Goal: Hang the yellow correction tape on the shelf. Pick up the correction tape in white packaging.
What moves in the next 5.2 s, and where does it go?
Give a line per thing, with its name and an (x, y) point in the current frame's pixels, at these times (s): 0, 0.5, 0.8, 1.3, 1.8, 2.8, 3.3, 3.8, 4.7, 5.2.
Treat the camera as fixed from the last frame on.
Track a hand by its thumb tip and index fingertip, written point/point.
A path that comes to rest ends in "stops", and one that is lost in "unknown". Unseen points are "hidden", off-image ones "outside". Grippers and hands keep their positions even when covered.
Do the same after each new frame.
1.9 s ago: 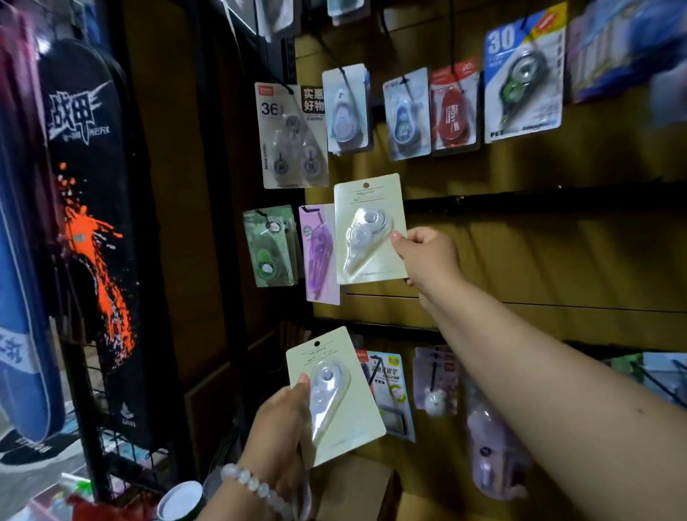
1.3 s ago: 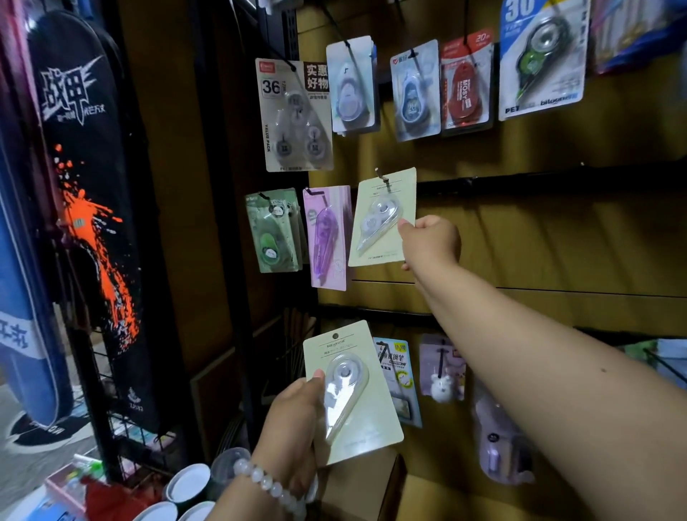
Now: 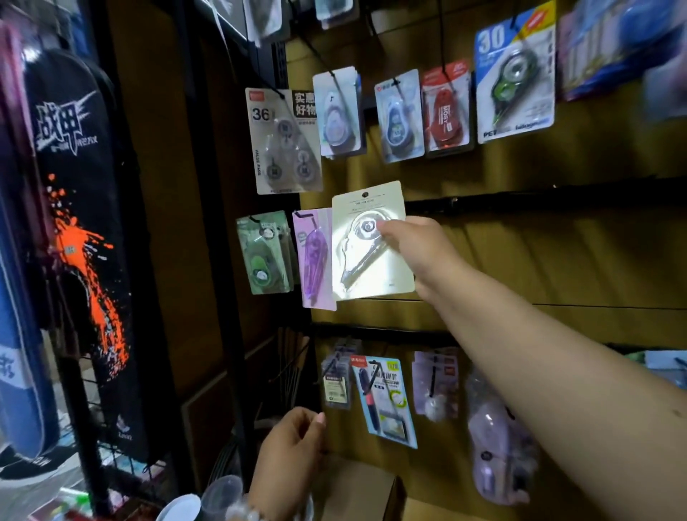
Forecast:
left hand: (319, 412)/(324, 435) (320, 423)/(322, 444) (325, 437)/(326, 456) (357, 479)/(352, 486) outside outside outside outside outside outside
right hand: (374, 226)/(370, 225) (377, 226)/(378, 234) (384, 246)/(387, 263) (390, 398)/(403, 420) (456, 505)/outside outside outside outside outside outside

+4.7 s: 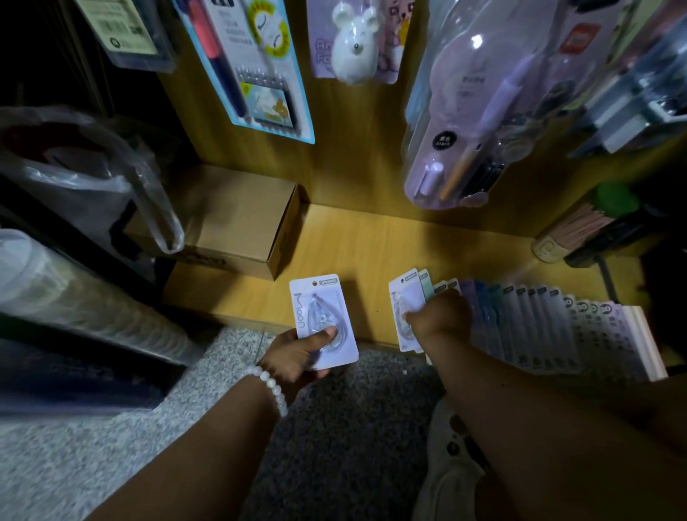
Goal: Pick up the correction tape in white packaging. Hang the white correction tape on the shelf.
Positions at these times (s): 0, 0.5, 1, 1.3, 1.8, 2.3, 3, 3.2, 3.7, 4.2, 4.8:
lavender Moon correction tape pack: (409, 310) (383, 289) (339, 268) (328, 258) (316, 268) (323, 255) hidden hidden hidden hidden hidden
mint green Moon correction tape pack: (426, 290) (398, 304) (318, 300) (290, 294) (239, 303) (176, 345) hidden hidden hidden hidden hidden
lavender Moon correction tape pack: (323, 321) (306, 327) (272, 327) (227, 345) (84, 448) hidden hidden hidden hidden hidden hidden
left hand: (336, 331)/(336, 327) (320, 335)/(318, 330) (301, 319)/(308, 310) (272, 325)/(285, 309) (177, 333)/(239, 320) (94, 353)/(231, 321) unknown
right hand: (401, 307)/(446, 298) (377, 297)/(396, 295) (345, 282)/(335, 274) (331, 279)/(315, 264) (329, 293)/(285, 270) (348, 296)/(266, 252) unknown

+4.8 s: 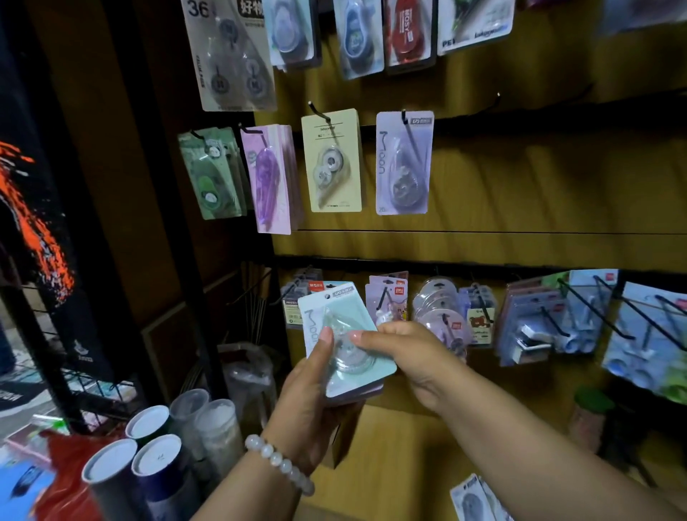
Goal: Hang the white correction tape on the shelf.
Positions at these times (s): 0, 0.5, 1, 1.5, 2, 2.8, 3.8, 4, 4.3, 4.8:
mint green Moon correction tape pack: (346, 339) (387, 258) (431, 102) (413, 136) (407, 142) (407, 142) hidden hidden hidden hidden
lavender Moon correction tape pack: (356, 391) (337, 349) (342, 354) (343, 356) (349, 359) (411, 206) (403, 162) stops
pink Moon correction tape pack: (360, 397) (357, 339) (364, 337) (365, 336) (357, 344) (345, 358) (348, 366) (347, 364) (348, 363) (358, 346)
left hand: (331, 327)/(363, 332) (333, 328)/(361, 331) (339, 336)/(353, 347) (341, 340)/(357, 350) (354, 351)/(363, 350) (349, 351)/(361, 354) (349, 358)/(357, 358) (347, 355)/(355, 357) (349, 357)/(358, 359) (336, 346)/(351, 357)
right hand: (351, 341)/(356, 349) (395, 261)/(395, 278) (431, 149)/(429, 164) (417, 161)/(418, 183) (360, 328)/(372, 348) (413, 204)/(410, 206) (403, 153)/(408, 170) (402, 176)/(408, 195) (386, 274)/(392, 296) (362, 340)/(366, 349)

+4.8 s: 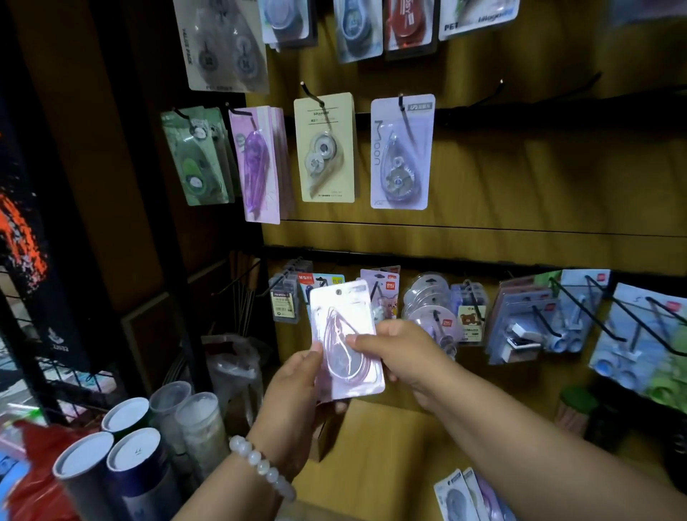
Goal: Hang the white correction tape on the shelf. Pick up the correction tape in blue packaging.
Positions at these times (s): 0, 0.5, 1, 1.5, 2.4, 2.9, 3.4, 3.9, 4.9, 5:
pink Moon correction tape pack: (347, 341) (397, 144) (391, 149) (390, 152) (397, 150) (398, 155) stops
white pack with blue correction tape: (455, 500) (455, 500) (455, 500) (455, 500) (455, 500) (455, 500) (455, 500) (455, 500) (446, 495) (441, 501)
white pack with yellow correction tape: (474, 495) (474, 495) (474, 495) (474, 495) (474, 495) (474, 495) (474, 495) (474, 495) (461, 471) (453, 471)
left hand: (322, 341)/(338, 353) (316, 355)/(311, 358) (314, 354)/(312, 363) (313, 348)/(311, 359) (310, 354)/(306, 363) (313, 354)/(308, 364) (349, 399)/(339, 408) (397, 434)/(387, 439) (405, 482)/(398, 488) (403, 482)/(396, 488)
right hand: (350, 336)/(353, 345) (411, 125)/(415, 146) (401, 130)/(396, 151) (398, 136)/(396, 158) (407, 129)/(401, 146) (397, 162)/(404, 191) (397, 325)/(425, 351) (456, 425)/(478, 450) (468, 516)/(476, 516) (465, 514)/(474, 514)

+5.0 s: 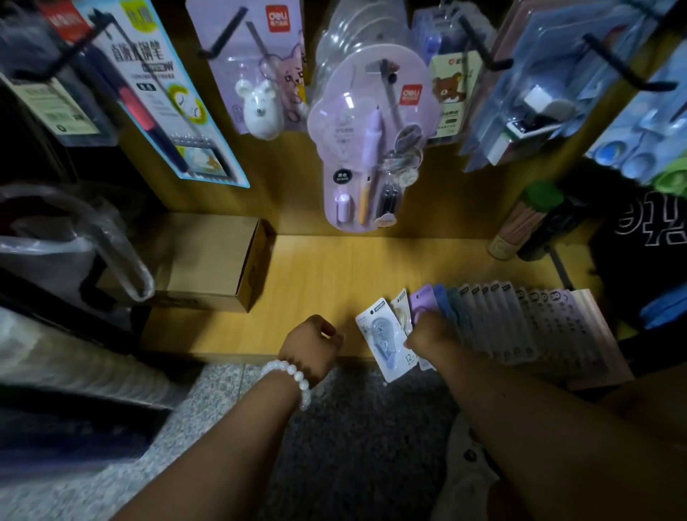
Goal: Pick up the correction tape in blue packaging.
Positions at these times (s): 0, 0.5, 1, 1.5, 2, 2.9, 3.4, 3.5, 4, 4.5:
white pack with blue correction tape: (386, 339) (315, 324) (215, 335) (202, 279) hidden hidden hidden hidden hidden hidden
white pack with yellow correction tape: (403, 316) (342, 295) (156, 311) (57, 240) hidden hidden (313, 133) (318, 133) hidden hidden
left hand: (342, 330)/(334, 336) (288, 297)/(287, 315) (182, 316)/(220, 295) (122, 183)/(201, 177) unknown
right hand: (408, 333)/(417, 328) (338, 336)/(351, 320) (264, 334)/(260, 317) (302, 207)/(346, 250) unknown

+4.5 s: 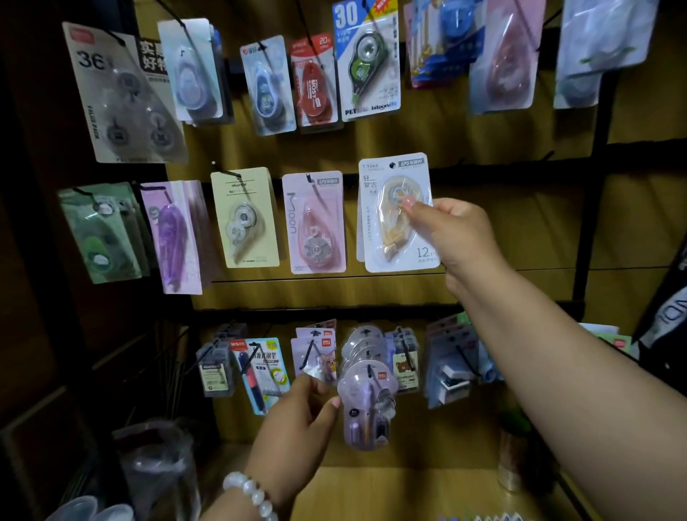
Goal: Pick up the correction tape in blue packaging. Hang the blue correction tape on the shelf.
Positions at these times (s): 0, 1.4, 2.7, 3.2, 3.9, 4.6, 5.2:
left hand: (338, 392)/(329, 397) (336, 484)/(325, 484) outside outside outside outside outside
right hand: (399, 200)/(401, 212) (404, 397)/(421, 422) outside outside outside outside outside

